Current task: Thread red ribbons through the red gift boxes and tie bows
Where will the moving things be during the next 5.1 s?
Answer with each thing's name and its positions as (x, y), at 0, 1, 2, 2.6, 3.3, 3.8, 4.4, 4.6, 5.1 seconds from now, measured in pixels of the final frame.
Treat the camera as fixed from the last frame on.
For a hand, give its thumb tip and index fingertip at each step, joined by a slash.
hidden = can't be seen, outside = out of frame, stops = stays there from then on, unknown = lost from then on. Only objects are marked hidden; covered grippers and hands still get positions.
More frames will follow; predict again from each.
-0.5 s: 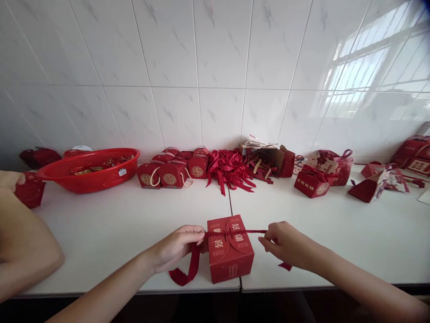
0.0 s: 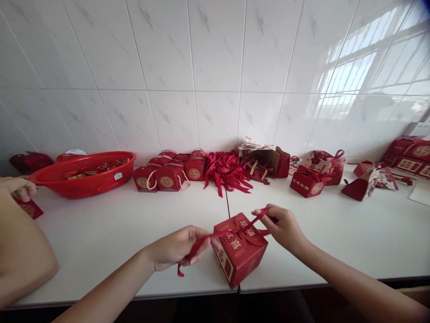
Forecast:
red gift box with gold characters: (239, 249) (235, 249) (232, 245) (233, 247) (231, 247) (232, 245) (237, 247) stops
red satin ribbon: (235, 231) (230, 222) (230, 230) (224, 225) (225, 219) (231, 226) (240, 226) (242, 227) (242, 230)
left hand: (214, 244)/(218, 256) (225, 230)/(233, 241) (207, 223)/(203, 231) (217, 235)/(212, 238) (217, 224)/(216, 232) (209, 213)/(208, 210) (236, 226)/(233, 229) (236, 226)/(233, 231) (235, 229)/(233, 233)
right hand: (255, 213)/(259, 230) (237, 236)/(240, 234) (260, 237)/(266, 232) (231, 230)/(226, 227) (236, 232)/(236, 237) (247, 216)/(236, 213) (260, 223)/(250, 223) (262, 227)/(250, 222) (262, 223)/(262, 226)

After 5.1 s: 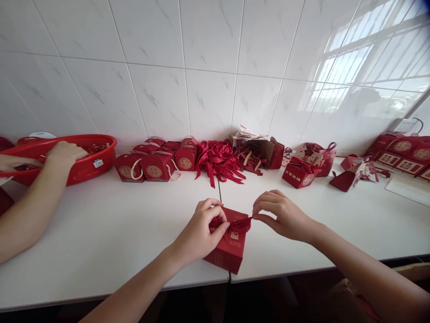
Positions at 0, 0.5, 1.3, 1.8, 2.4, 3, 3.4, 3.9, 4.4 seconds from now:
red gift box with gold characters: (229, 242) (223, 239) (269, 190) (300, 175) (326, 178) stops
red satin ribbon: (234, 223) (224, 220) hidden hidden hidden hidden hidden hidden hidden
pile of red ribbons: (218, 160) (218, 160) (218, 160) (218, 160) (218, 160) (215, 155) (213, 154) (216, 158) (225, 175)
left hand: (226, 223)/(225, 227) (206, 215)/(210, 208) (187, 226)/(190, 215) (183, 226)/(190, 215) (206, 190)/(206, 172) (209, 167)/(212, 150) (209, 162)/(208, 149) (206, 160)/(207, 153) (209, 161)/(207, 158)
right hand: (255, 215)/(254, 219) (260, 227)/(248, 212) (267, 189)/(261, 176) (302, 170)/(302, 163) (252, 173)/(260, 160) (213, 165)/(211, 151) (211, 158)/(214, 151) (209, 160)/(212, 161) (215, 189)/(219, 191)

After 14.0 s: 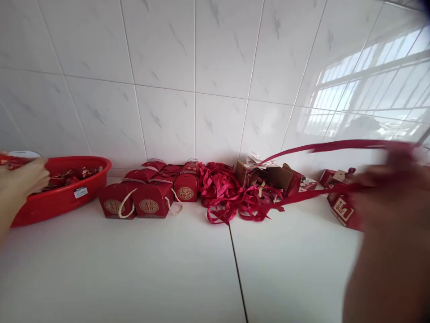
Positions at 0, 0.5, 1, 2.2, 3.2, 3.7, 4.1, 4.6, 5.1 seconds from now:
red satin ribbon: hidden hidden (236, 218) (254, 208) hidden hidden hidden (381, 268) outside
red gift box with red cord handle: (186, 187) (186, 187) (186, 187) (186, 187) (187, 186) (193, 194) (225, 283) outside outside

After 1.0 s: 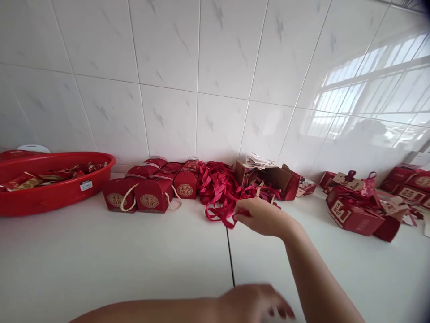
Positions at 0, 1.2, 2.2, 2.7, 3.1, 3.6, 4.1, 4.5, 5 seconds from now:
red satin ribbon: (232, 215) (249, 207) hidden hidden hidden (348, 256) (293, 322) (291, 322) (288, 319)
red gift box with red cord handle: (185, 184) (185, 184) (187, 184) (192, 192) (218, 275) (220, 311) outside (224, 313) (223, 316)
right hand: (240, 216)/(240, 221) (268, 206)/(259, 210) unknown

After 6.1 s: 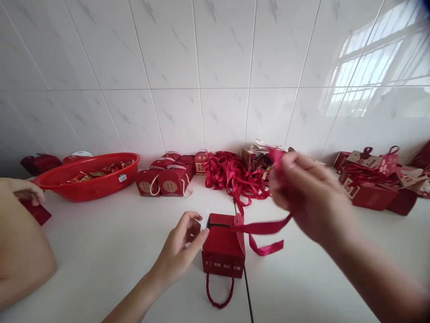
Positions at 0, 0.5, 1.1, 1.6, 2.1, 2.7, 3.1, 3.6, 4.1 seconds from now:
red satin ribbon: (269, 226) (240, 254) (238, 252) (235, 247) (245, 233) (250, 237) (253, 241) (247, 226) (246, 215)
left hand: (208, 230)/(204, 225) (207, 235)/(204, 227) (202, 216)/(202, 225) (199, 223)/(197, 235) (202, 217)/(201, 222) (210, 225)/(197, 241) (194, 239)/(194, 248) (192, 233)/(196, 228) (170, 193)/(178, 193)
right hand: (281, 165)/(282, 179) (213, 223)/(218, 231) (214, 224)/(220, 230) (215, 219)/(215, 215) (242, 229)/(248, 239) (259, 240)/(257, 244) (271, 242)/(261, 237) (260, 237)/(254, 229) (274, 194)/(275, 196)

